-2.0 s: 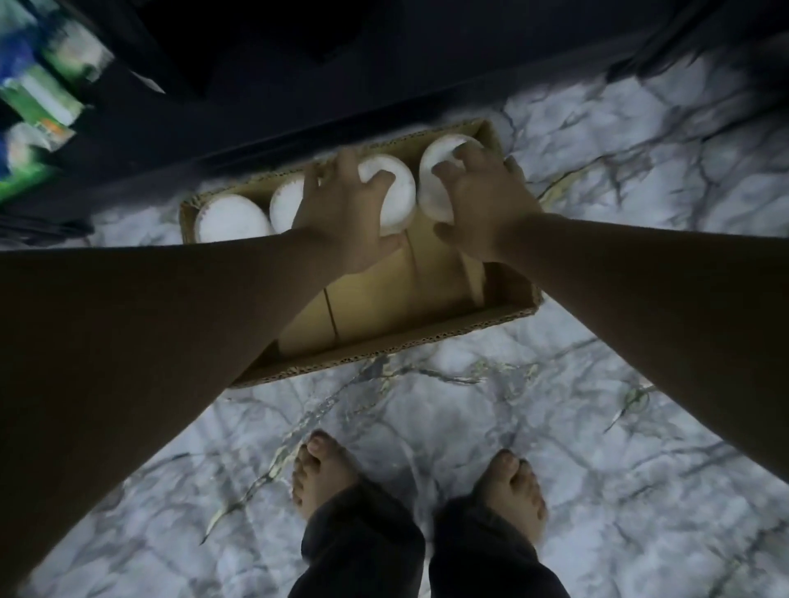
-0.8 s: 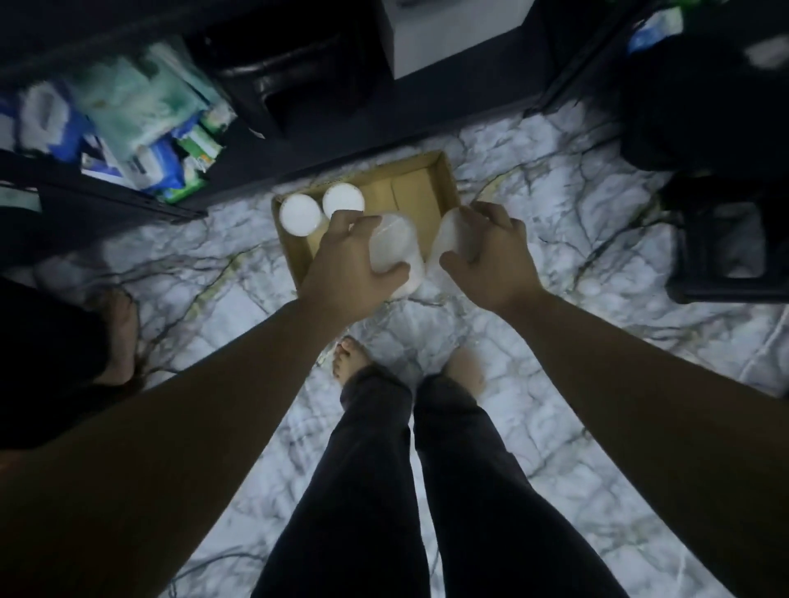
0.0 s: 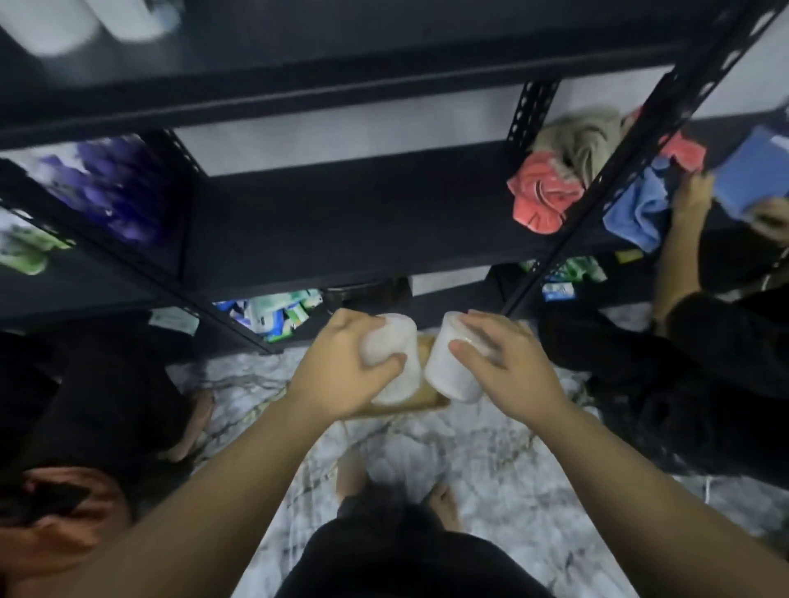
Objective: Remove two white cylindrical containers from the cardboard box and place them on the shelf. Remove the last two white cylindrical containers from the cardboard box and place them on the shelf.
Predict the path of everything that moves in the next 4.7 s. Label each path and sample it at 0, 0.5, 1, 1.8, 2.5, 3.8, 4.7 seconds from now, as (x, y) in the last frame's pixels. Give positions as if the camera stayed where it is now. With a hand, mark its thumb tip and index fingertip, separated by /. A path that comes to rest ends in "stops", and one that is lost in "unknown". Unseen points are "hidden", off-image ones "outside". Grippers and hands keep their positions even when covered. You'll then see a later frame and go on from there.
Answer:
white cylindrical container: (391, 358) (358, 243) outside outside outside outside outside
white cylindrical container: (460, 356) (466, 237) outside outside outside outside outside
left hand: (401, 358)/(385, 324) (370, 244)/(351, 198) outside outside outside (333, 207)/(302, 151) (341, 377)/(326, 359)
right hand: (455, 342)/(459, 314) (448, 241)/(463, 193) outside outside outside (378, 195)/(387, 147) (369, 371)/(375, 350)

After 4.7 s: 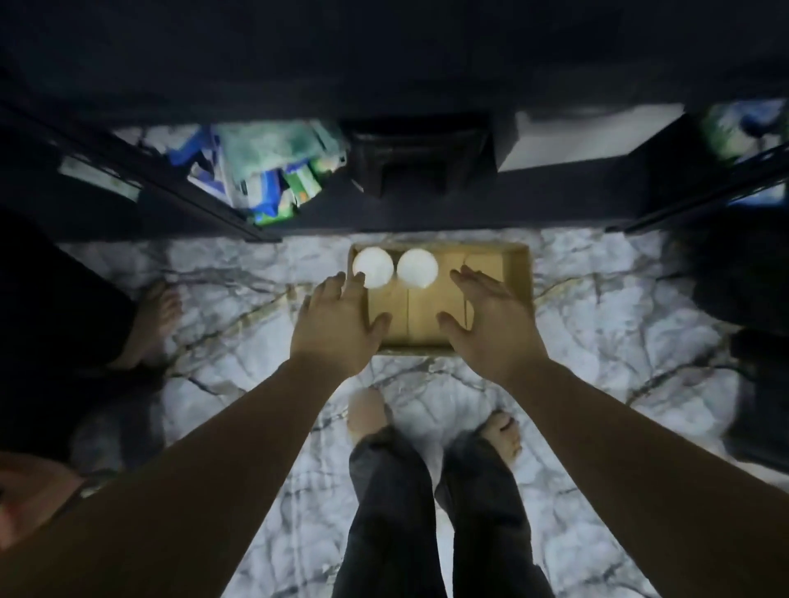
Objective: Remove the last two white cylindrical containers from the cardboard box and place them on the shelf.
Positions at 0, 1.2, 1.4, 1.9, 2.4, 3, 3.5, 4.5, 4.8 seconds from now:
white cylindrical container: (372, 268) (377, 269) (384, 279) (405, 300) hidden hidden hidden hidden hidden
white cylindrical container: (418, 268) (410, 268) (425, 274) (487, 293) hidden hidden hidden hidden hidden
left hand: (384, 315)/(355, 273) (382, 290)/(368, 254) (392, 301)/(376, 260) (421, 329)/(390, 272) unknown
right hand: (442, 313)/(456, 269) (412, 288)/(420, 258) (424, 294)/(442, 260) (466, 332)/(499, 272) unknown

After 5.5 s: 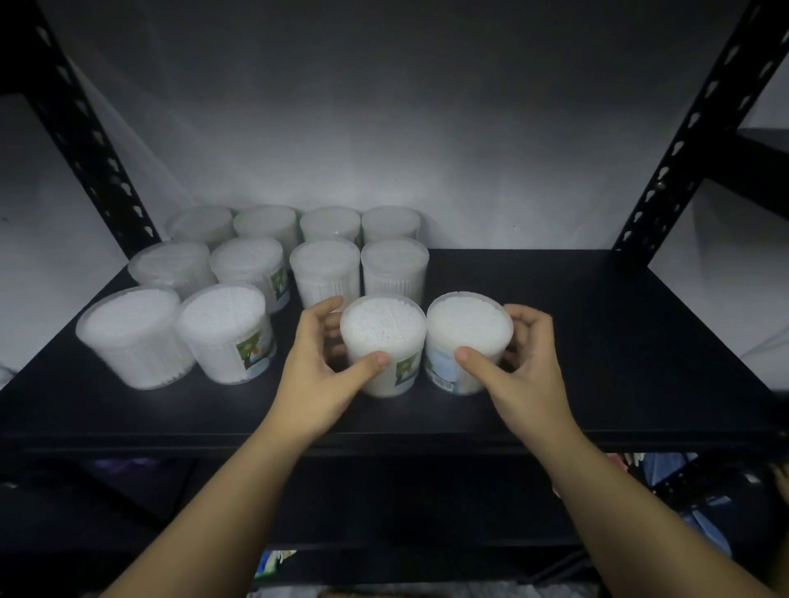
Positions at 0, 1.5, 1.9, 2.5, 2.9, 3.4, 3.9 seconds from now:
white cylindrical container: (383, 344) (386, 346) (394, 346) (504, 309) (517, 272) (511, 241) (508, 239)
white cylindrical container: (466, 342) (469, 345) (478, 345) (585, 311) (590, 272) (576, 240) (570, 237)
left hand: (386, 357)/(349, 302) (391, 364)/(358, 298) (397, 360)/(378, 319) (508, 320)/(485, 286) (518, 278)/(504, 249) (515, 248)/(500, 217) (516, 244)/(489, 217)
right hand: (454, 356)/(499, 312) (461, 359)/(492, 304) (468, 360)/(493, 321) (572, 322)/(588, 292) (574, 273)/(589, 250) (560, 244)/(577, 221) (561, 240)/(582, 219)

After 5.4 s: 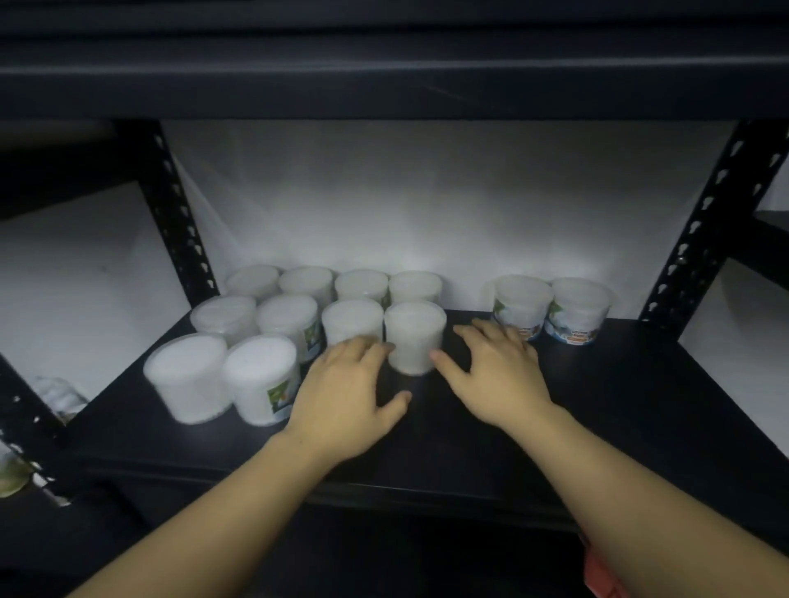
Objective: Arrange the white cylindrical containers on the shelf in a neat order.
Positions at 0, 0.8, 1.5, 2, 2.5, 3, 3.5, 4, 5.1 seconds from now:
white cylindrical container: (414, 337) (427, 366) (442, 411) (503, 400) (504, 398) (503, 394) (506, 395) (507, 399) (612, 365)
white cylindrical container: (415, 287) (419, 306) (434, 340) (437, 364) (427, 383) (431, 391) (435, 392) (435, 392) (541, 355)
left hand: (408, 393)/(390, 342) (367, 366)/(355, 308) (379, 315)/(366, 294) (431, 367)/(426, 358) (464, 385)/(415, 351) (440, 401)/(446, 330) (441, 404)/(445, 325) (440, 403)/(443, 346) (547, 363)/(547, 331)
right hand: (435, 352)/(455, 326) (403, 324)/(420, 299) (425, 385)/(428, 363) (498, 410)/(503, 380) (488, 403)/(504, 376) (491, 398)/(466, 341) (494, 392)/(480, 328) (498, 401)/(490, 350) (625, 376)/(616, 349)

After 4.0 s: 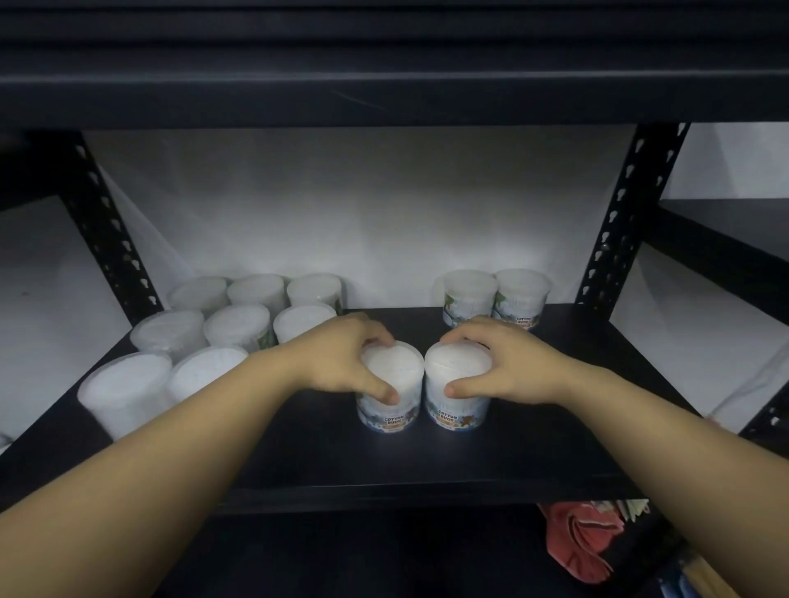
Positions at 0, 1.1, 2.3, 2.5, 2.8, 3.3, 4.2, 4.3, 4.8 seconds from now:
white cylindrical container: (304, 324) (304, 324) (304, 324) (304, 324) (304, 324) (304, 342) (354, 407) stops
white cylindrical container: (457, 386) (550, 346) (544, 333) stops
white cylindrical container: (390, 387) (488, 343) (486, 332) (481, 323) stops
white cylindrical container: (314, 291) (314, 291) (314, 291) (314, 291) (314, 291) (303, 291) (355, 335) (355, 334) (361, 335)
left hand: (395, 397)/(395, 343) (493, 349)/(492, 320) (481, 329)/(476, 287) (425, 329)/(416, 280) (315, 335)/(290, 286) (263, 339)/(259, 310) (268, 343)/(261, 312) (266, 343)/(262, 311) (327, 338)/(351, 315)
right hand: (448, 389)/(439, 342) (561, 354)/(552, 331) (532, 334)/(530, 300) (489, 330)/(486, 300) (377, 341)/(377, 308) (284, 305)/(300, 280) (332, 367)/(341, 330) (329, 366)/(340, 329) (372, 394)/(363, 378)

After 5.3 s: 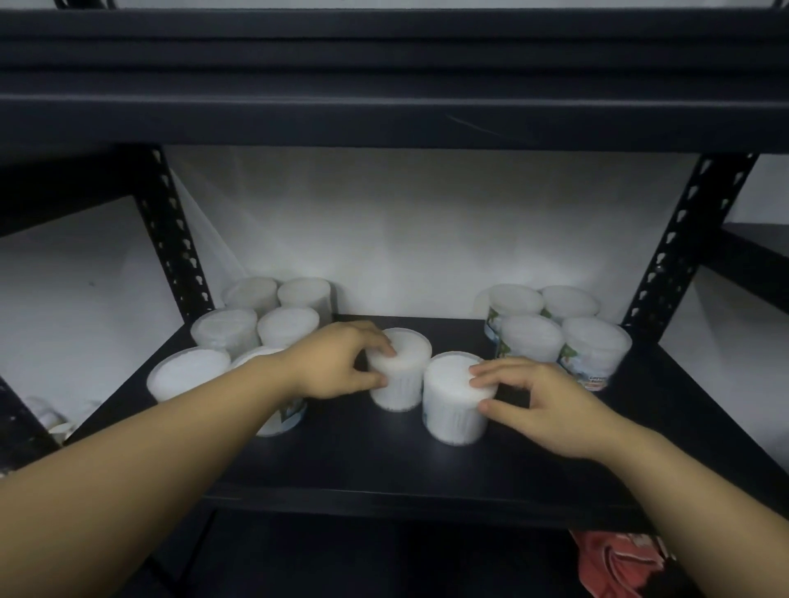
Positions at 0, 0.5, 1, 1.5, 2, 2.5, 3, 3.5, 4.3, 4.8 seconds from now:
white cylindrical container: (456, 398) (462, 378) (469, 396) (465, 397) (472, 402) (480, 404) (570, 413) (596, 407) (613, 402) (613, 402)
white cylindrical container: (399, 369) (402, 383) (397, 391) (400, 393) (408, 401) (413, 400) (515, 403) (552, 399) (541, 405) (541, 405)
white cylindrical container: (187, 374) (187, 374) (187, 374) (187, 374) (187, 374) (187, 374) (187, 374) (187, 374) (187, 374) (210, 392)
white cylindrical container: (274, 395) (274, 395) (274, 395) (274, 395) (274, 395) (274, 395) (274, 395) (274, 395) (274, 395) (252, 390)
left hand: (385, 380)/(392, 351) (424, 398)/(412, 353) (385, 406)/(408, 366) (432, 397)/(409, 358) (391, 418)/(431, 381) (413, 410)/(425, 385) (526, 412)/(533, 387) (570, 407)/(573, 383) (417, 386)/(420, 362) (214, 375)/(201, 346)
right hand: (481, 407)/(469, 385) (448, 392)/(460, 354) (494, 421)/(463, 387) (437, 397)/(459, 370) (487, 428)/(455, 388) (483, 417)/(479, 392) (595, 418)/(594, 400) (637, 407)/(624, 384) (465, 384)/(459, 361) (257, 391)/(277, 353)

